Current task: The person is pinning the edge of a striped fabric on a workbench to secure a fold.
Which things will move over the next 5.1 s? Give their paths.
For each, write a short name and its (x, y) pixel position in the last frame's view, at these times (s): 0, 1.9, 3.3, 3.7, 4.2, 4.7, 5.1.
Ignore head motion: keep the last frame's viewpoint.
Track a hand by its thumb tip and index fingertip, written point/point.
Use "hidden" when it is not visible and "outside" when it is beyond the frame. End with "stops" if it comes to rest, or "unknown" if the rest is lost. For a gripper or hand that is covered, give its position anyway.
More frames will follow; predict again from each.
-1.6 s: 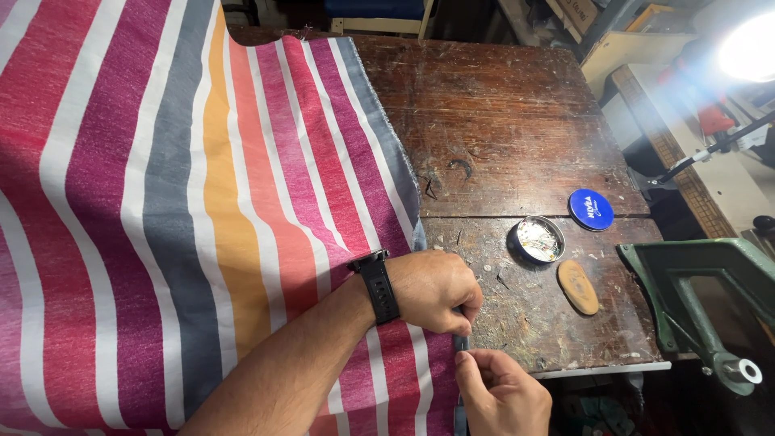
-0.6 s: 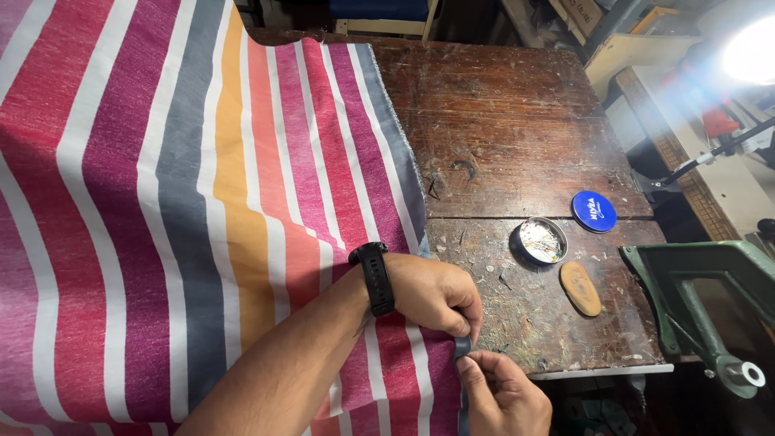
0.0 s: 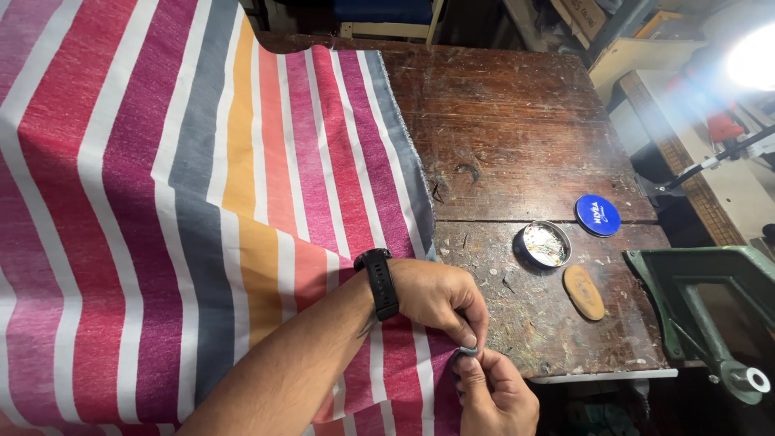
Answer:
striped fabric: (196, 218) (169, 255) (169, 240) (172, 240) (172, 240) (169, 242) (165, 246)
left hand: (473, 349)/(476, 356) (434, 271)/(451, 278) (458, 303)/(437, 318) (451, 305)/(434, 316) (457, 343)/(431, 314) (445, 357)/(458, 350) (453, 355)/(459, 354)

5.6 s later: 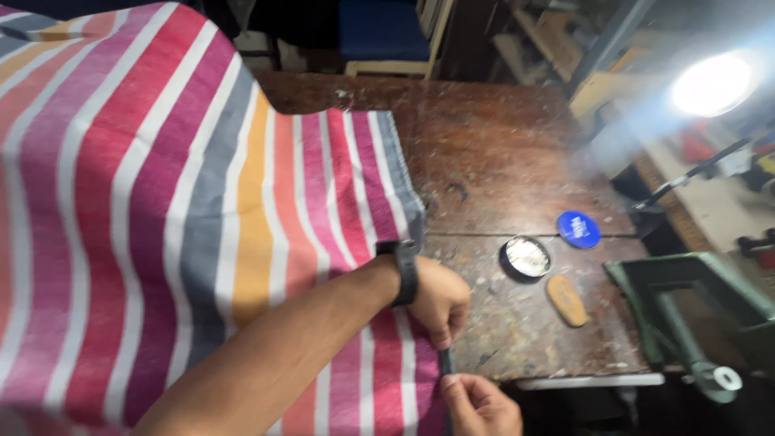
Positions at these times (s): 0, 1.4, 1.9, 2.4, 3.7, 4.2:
striped fabric: (188, 236) (229, 223) (227, 223) (206, 229) (206, 231) (203, 235)
sewing pin: hidden hidden (533, 242) (533, 240) (452, 347) (447, 349)
left hand: (442, 345)/(443, 341) (438, 329)/(441, 335) (439, 328)/(439, 335) (440, 327)/(443, 333) (434, 333)/(431, 340) (435, 319)/(432, 335)
right hand: (448, 377)/(445, 386) (536, 257)/(534, 258) (542, 249)/(541, 245) (545, 245)/(537, 242) (440, 356)/(453, 335) (447, 362)/(457, 339)

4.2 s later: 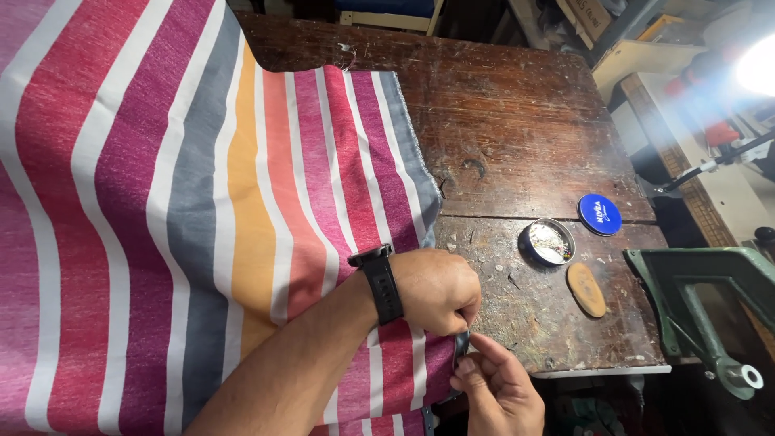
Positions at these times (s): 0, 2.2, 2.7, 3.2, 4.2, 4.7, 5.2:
striped fabric: (188, 218) (179, 247) (163, 247) (163, 241) (177, 220) (175, 221) (173, 225)
left hand: (457, 319)/(453, 335) (450, 261)/(441, 261) (440, 246)/(430, 240) (437, 265)/(463, 264) (453, 314)/(432, 330) stops

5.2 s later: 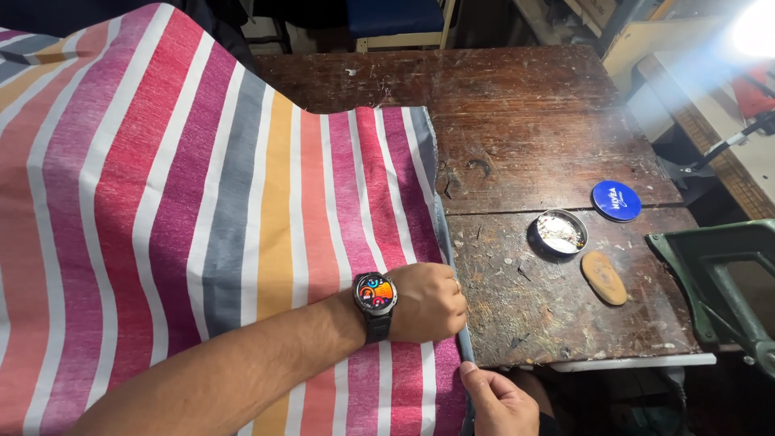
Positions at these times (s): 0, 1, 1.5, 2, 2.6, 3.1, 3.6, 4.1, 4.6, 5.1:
striped fabric: (208, 236) (201, 242) (194, 239) (208, 220) (237, 213) (237, 214) (223, 222) (214, 236) (214, 240) (215, 242)
sewing pin: hidden hidden hidden hidden hidden hidden (564, 225) (464, 335) (465, 326) (466, 323)
left hand: (457, 308)/(438, 319) (471, 313)/(474, 329) (467, 312)/(467, 314) (460, 306)/(460, 311) (450, 297)/(450, 304) (447, 294)/(449, 302) (456, 294)/(458, 298) (452, 294)/(449, 302) (454, 297)/(449, 301) (459, 308)/(449, 308)
right hand: (465, 365)/(462, 382) (468, 359)/(475, 354) (468, 344)/(467, 348) (466, 344)/(468, 345) (570, 231)/(570, 224) (564, 228)/(564, 232) (572, 232)/(571, 231) (467, 339)/(470, 338) (467, 336)/(472, 330) (467, 329)/(480, 314)

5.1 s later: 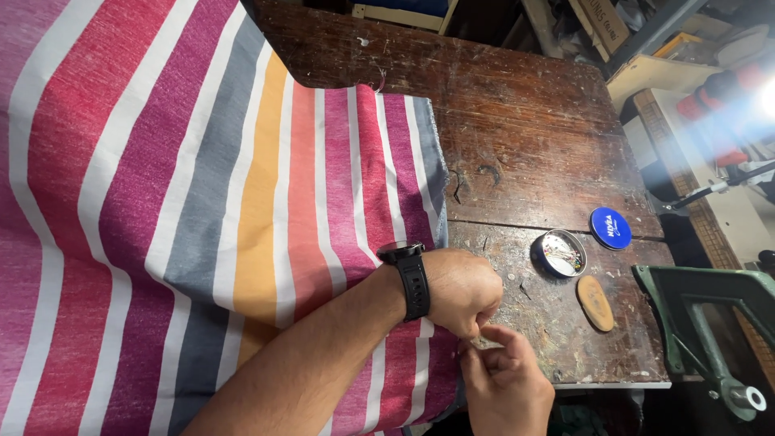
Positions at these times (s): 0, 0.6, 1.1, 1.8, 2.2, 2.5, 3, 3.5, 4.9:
striped fabric: (194, 224) (190, 225) (199, 223) (206, 219) (193, 217) (171, 235) (186, 241) (189, 233) (193, 235)
left hand: (469, 330)/(459, 329) (470, 325)/(466, 332) (476, 344)/(477, 354) (476, 353)/(477, 354) (478, 342)/(475, 342) (455, 310)/(455, 310) (460, 303)/(456, 306) (466, 281)/(451, 297) (453, 274)/(435, 293)
right hand: (469, 349)/(483, 335) (475, 369)/(489, 345) (468, 368)/(490, 347) (468, 359)/(495, 353) (469, 364)/(488, 333) (464, 392)/(476, 369) (470, 389)/(478, 377) (456, 359)/(465, 346) (454, 355)/(468, 343)

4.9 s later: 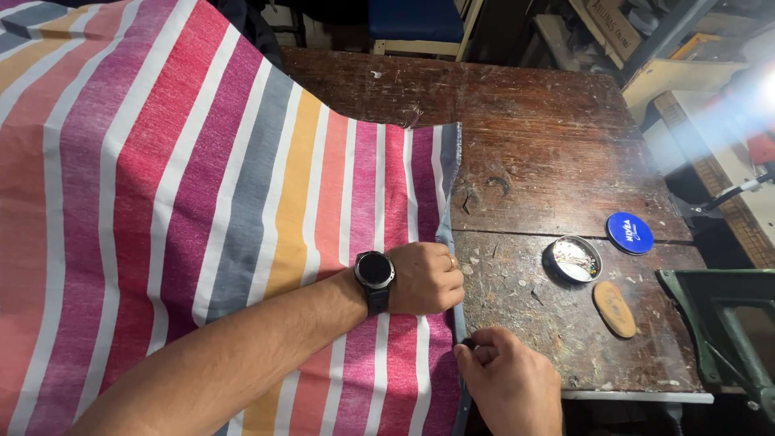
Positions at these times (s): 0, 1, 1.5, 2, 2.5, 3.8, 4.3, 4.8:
striped fabric: (224, 242) (222, 237) (223, 240) (223, 240) (217, 240) (252, 219) (228, 238) (231, 239)
sewing pin: hidden hidden hidden hidden hidden (584, 255) (530, 301) (471, 334)
left hand: (456, 274)/(439, 292) (454, 284)/(441, 289) (453, 287)/(455, 303) (461, 301)/(468, 305) (462, 310)/(467, 312) (455, 305)/(450, 309) stops
right hand: (459, 351)/(475, 342) (464, 349)/(475, 337) (461, 349)/(475, 336) (458, 345)/(475, 338) (467, 342)/(471, 341) (590, 253)/(589, 260) (532, 316)/(532, 307) (477, 347)/(477, 336)

